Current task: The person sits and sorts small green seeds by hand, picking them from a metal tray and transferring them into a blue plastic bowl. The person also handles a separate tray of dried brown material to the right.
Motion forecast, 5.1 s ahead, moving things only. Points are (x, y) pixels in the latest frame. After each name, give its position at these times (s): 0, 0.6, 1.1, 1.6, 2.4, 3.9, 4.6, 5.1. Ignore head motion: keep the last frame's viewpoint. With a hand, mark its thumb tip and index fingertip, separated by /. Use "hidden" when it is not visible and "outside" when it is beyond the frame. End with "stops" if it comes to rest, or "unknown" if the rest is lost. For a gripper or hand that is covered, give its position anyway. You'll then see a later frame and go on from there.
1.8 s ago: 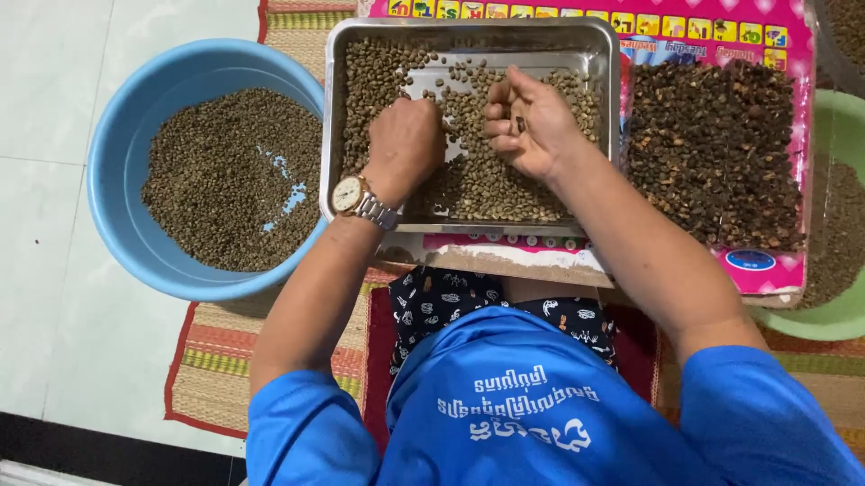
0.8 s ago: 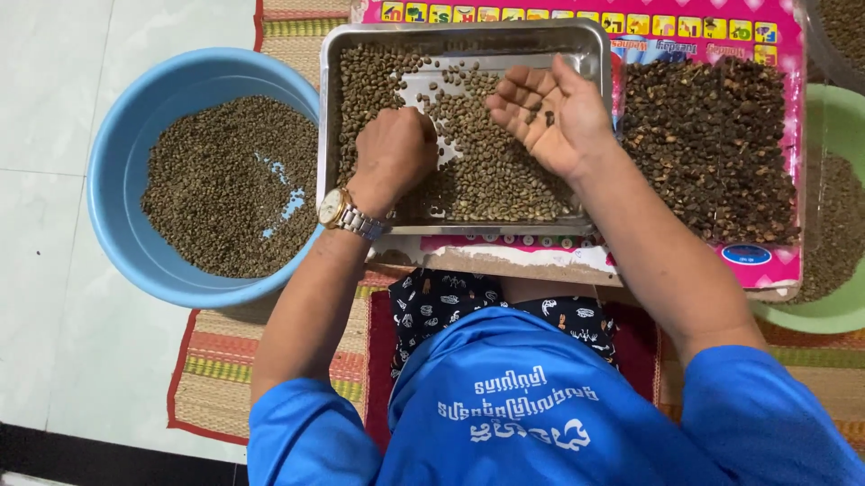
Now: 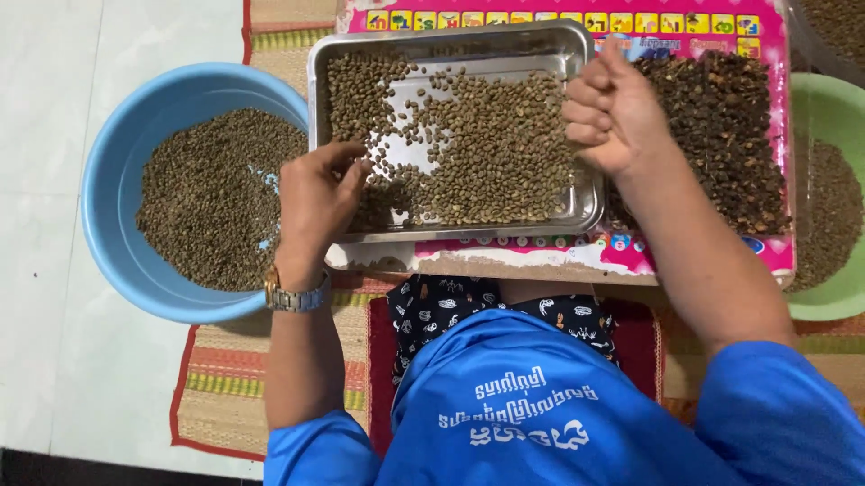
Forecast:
left hand: (362, 166)/(363, 145) (396, 161)/(400, 148) (413, 135)/(420, 142) (399, 184)/(418, 164) (321, 182)/(324, 174) (409, 215)/(407, 203) (450, 179)/(457, 188) (457, 175)/(451, 171)
right hand: (616, 35)/(614, 90) (697, 83)/(683, 82) (555, 135)/(548, 117) (507, 172)/(500, 158) (443, 178)/(414, 182) (469, 174)/(482, 180) (496, 156)/(496, 156) (542, 124)/(528, 120)

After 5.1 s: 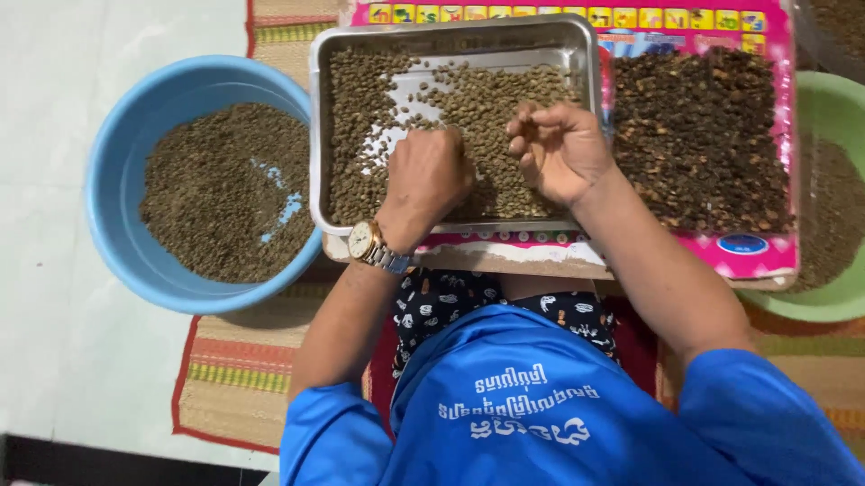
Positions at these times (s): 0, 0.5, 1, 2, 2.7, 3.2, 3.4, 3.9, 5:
left hand: (456, 165)/(450, 162) (467, 131)/(467, 129) (471, 139)/(475, 133) (459, 140)/(473, 136) (454, 128)/(472, 122) (439, 132)/(446, 128) (464, 128)/(471, 125) (506, 138)/(531, 122) (404, 153)/(401, 138)
right hand: (542, 114)/(529, 109) (481, 132)/(474, 140) (489, 140)/(485, 146) (485, 142)/(474, 143) (496, 130)/(493, 133) (519, 126)/(517, 84) (539, 100)/(513, 118) (622, 81)/(604, 100) (546, 148)/(531, 122)

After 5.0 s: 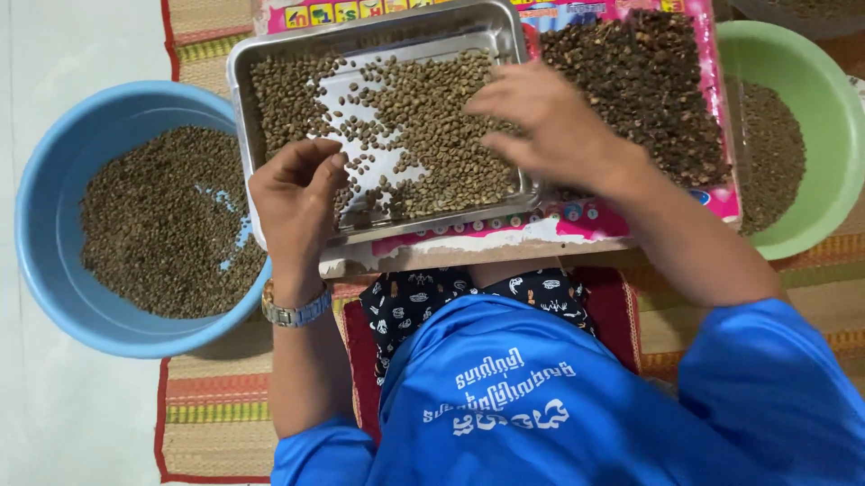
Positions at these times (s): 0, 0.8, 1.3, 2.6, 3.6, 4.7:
left hand: (344, 162)/(338, 147) (257, 208)/(261, 202) (258, 213)/(267, 204) (206, 241)/(212, 225) (223, 234)/(229, 220) (275, 187)/(267, 175)
right hand: (488, 135)/(469, 110) (383, 183)/(383, 180) (364, 174)/(365, 183) (338, 181)/(317, 187) (350, 181)/(346, 182) (326, 78)/(324, 96)

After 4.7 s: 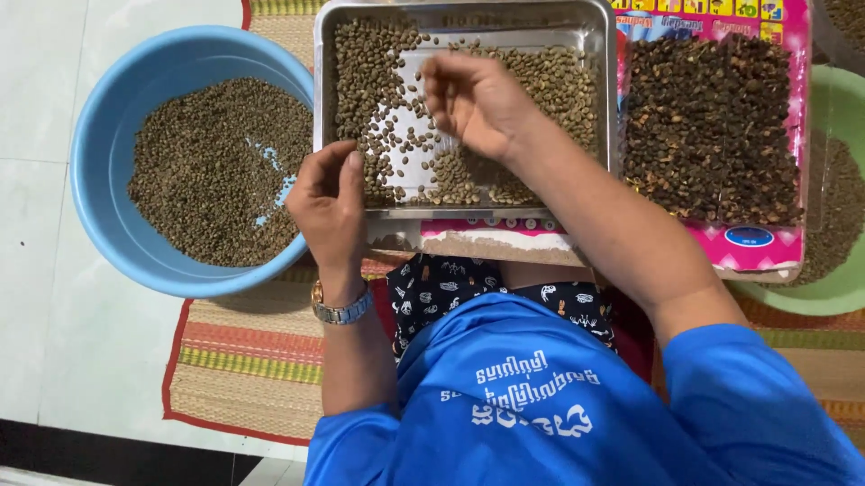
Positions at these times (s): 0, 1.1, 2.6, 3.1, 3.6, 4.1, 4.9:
left hand: (360, 157)/(354, 144) (350, 157)/(344, 146) (355, 182)/(361, 167) (408, 162)/(415, 142) (353, 197)/(352, 181) (506, 335)/(511, 331) (512, 300)/(517, 301)
right hand: (433, 57)/(427, 74) (416, 135)/(417, 138) outside/(754, 54) (465, 146)/(446, 137) (438, 163)/(429, 164) (458, 137)/(446, 134) (412, 145)/(399, 150)

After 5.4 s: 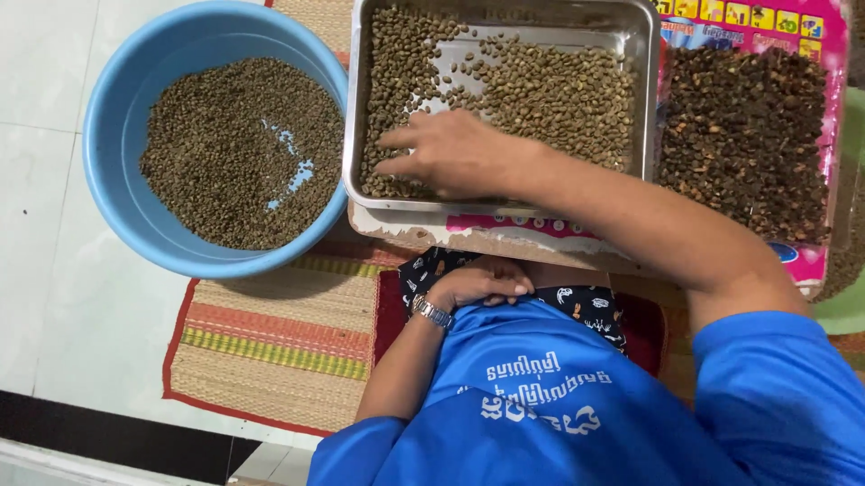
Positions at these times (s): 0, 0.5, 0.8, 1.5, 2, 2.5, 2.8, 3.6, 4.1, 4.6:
left hand: (526, 291)/(526, 288) (525, 306)/(529, 299) (420, 235)/(429, 227) (408, 163)/(414, 154) (360, 169)/(360, 150) (313, 155)/(309, 142) (307, 173)/(306, 164) (315, 178)/(300, 168) (375, 156)/(373, 162) (383, 177)/(381, 178)
right hand: (415, 159)/(385, 166) (442, 134)/(420, 136) (460, 158)/(441, 157) (492, 130)/(477, 127) (450, 176)/(447, 177) (476, 135)/(467, 126) (385, 174)/(369, 174) (398, 133)/(377, 125) (480, 129)/(453, 123) (450, 133)/(441, 133)

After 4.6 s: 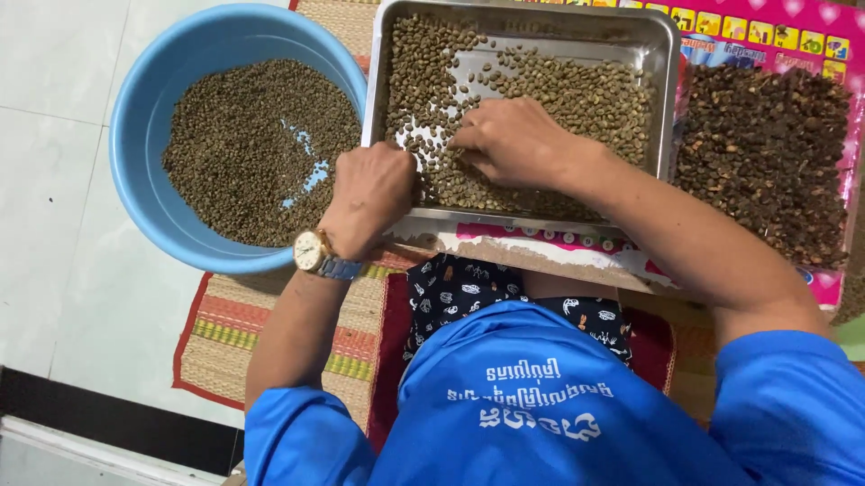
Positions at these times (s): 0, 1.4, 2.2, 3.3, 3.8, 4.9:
left hand: (402, 186)/(399, 187) (388, 141)/(384, 148) (461, 115)/(459, 125) (478, 154)/(489, 150) (392, 148)/(389, 145) (372, 173)/(365, 163)
right hand: (470, 147)/(461, 146) (467, 98)/(467, 97) (472, 93)/(448, 107) (483, 107)/(459, 131) (580, 77)/(508, 100) (443, 144)/(439, 140)

